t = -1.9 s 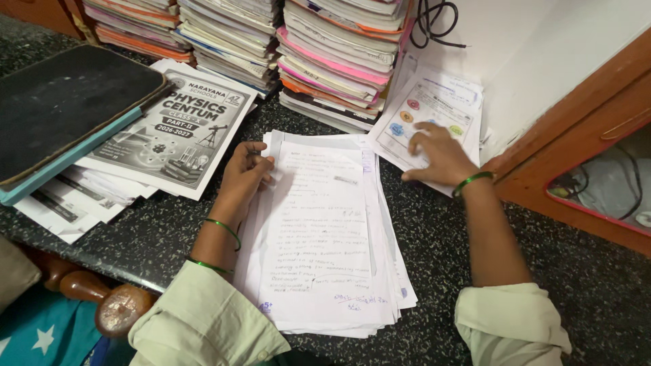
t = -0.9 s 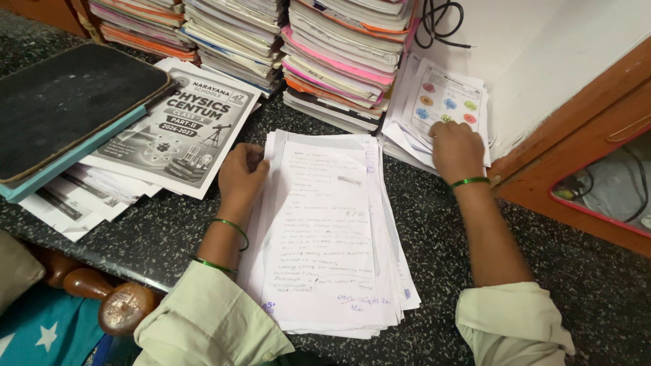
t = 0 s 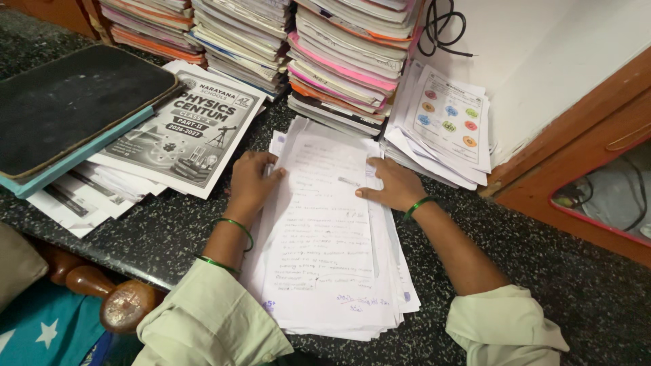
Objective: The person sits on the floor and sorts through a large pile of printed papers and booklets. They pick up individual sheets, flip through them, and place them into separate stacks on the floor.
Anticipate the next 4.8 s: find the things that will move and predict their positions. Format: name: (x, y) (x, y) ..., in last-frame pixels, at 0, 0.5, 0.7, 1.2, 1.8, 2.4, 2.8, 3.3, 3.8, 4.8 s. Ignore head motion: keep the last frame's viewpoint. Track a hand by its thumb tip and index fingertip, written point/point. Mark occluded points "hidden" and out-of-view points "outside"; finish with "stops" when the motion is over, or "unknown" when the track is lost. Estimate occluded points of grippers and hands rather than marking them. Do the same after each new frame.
bundle of handwritten sheets: (325, 220) (333, 218) (335, 222) (334, 210) (333, 211) (330, 218) (332, 218) (329, 216) (316, 191) (434, 102)
left hand: (283, 172)/(275, 162) (294, 171)/(299, 164) (298, 172)/(307, 164) (294, 168)/(305, 167) (295, 163)/(307, 167) (283, 152)/(285, 136) (291, 161)/(298, 154) (294, 164)/(297, 158) (270, 148)/(266, 129) (291, 158)/(292, 146)
right hand: (357, 195)/(369, 161) (361, 177)/(375, 144) (369, 169)/(380, 159) (379, 157)/(385, 154) (374, 156)/(382, 153) (375, 168)/(374, 161) (371, 162)/(375, 156) (368, 163)/(382, 137) (354, 182)/(356, 158) (454, 127)/(457, 115)

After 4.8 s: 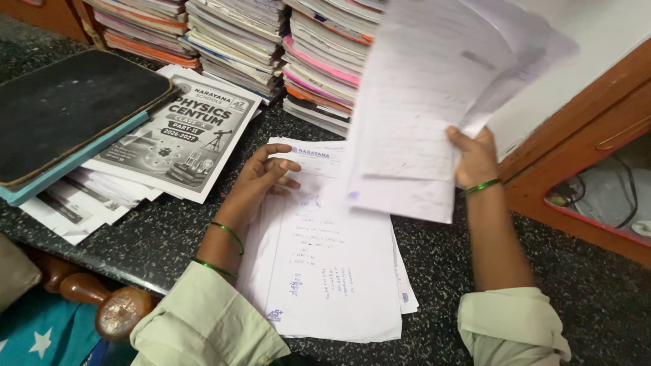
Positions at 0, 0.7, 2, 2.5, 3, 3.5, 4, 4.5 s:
bundle of handwritten sheets: (427, 107) (429, 136) (436, 125) stops
Narayana sheet with math workings: (331, 244) (331, 244) (331, 244) (331, 244) (331, 244) (328, 240) (327, 228) (324, 186)
left hand: (287, 163)/(288, 151) (291, 170)/(294, 157) (288, 170)/(290, 156) (272, 164)/(268, 159) (280, 183)/(274, 165) (279, 182)/(270, 163) (278, 170)/(268, 167) (261, 147)/(263, 147)
right hand: (447, 132)/(450, 120) (465, 150)/(494, 134) (427, 167)/(431, 163) (418, 169)/(427, 163) (367, 187)/(379, 153) (383, 166)/(385, 160) (386, 151)/(391, 149) (375, 164)/(378, 148)

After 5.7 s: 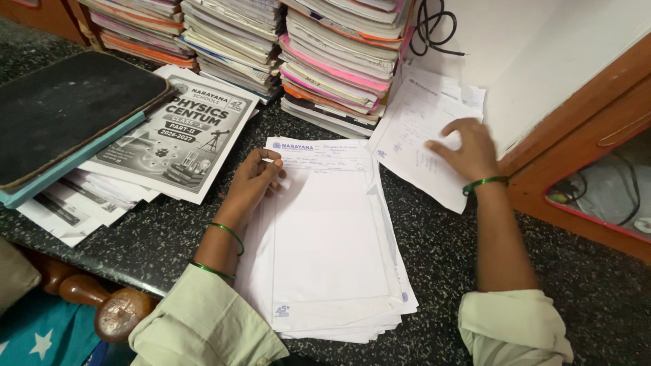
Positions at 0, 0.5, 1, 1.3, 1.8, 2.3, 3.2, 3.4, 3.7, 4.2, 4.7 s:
Narayana sheet with math workings: (429, 140) (435, 122) stops
mostly blank torn Narayana answer sheets: (331, 232) (331, 232) (331, 232) (331, 232) (329, 228) (329, 222) (341, 215) (329, 220) (329, 229) (332, 233) (335, 227)
left hand: (280, 163)/(279, 161) (282, 165)/(280, 160) (272, 166)/(263, 160) (273, 173)/(263, 160) (272, 174)/(268, 157) (276, 165)/(276, 163) (286, 172)/(285, 166) (283, 178)/(282, 173) (285, 178)/(285, 180) (287, 182)/(288, 183) (288, 179)/(288, 173)
right hand: (426, 150)/(444, 138) (423, 154)/(418, 154) (432, 160)/(428, 155) (376, 175)/(380, 165) (363, 195)/(376, 154) (378, 157)/(388, 144) (390, 152)/(391, 144) (384, 166)/(387, 152) (376, 171)/(383, 136) (373, 179)/(365, 150) (372, 173)/(373, 165)

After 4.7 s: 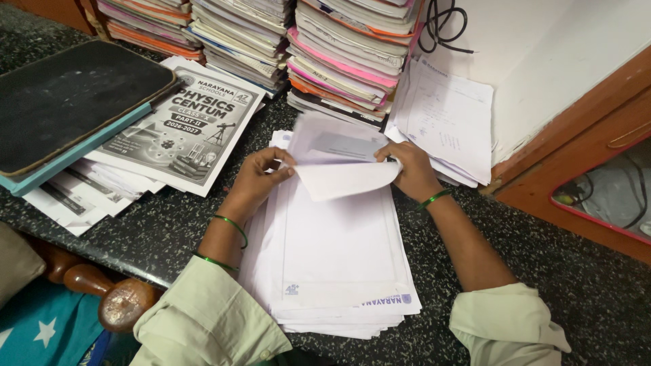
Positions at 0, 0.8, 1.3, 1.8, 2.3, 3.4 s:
mostly blank torn Narayana answer sheets: (341, 222) (334, 208) (336, 204) (324, 184) (452, 129) (432, 146)
left hand: (295, 172)/(294, 166) (296, 172)/(301, 164) (274, 144)/(286, 141) (271, 143)/(272, 129) (273, 137)/(281, 130) (279, 143)/(286, 138)
right hand: (379, 168)/(381, 160) (384, 155)/(385, 137) (373, 162)/(377, 138) (360, 181)/(367, 150) (473, 127)/(481, 107) (426, 180)/(434, 128)

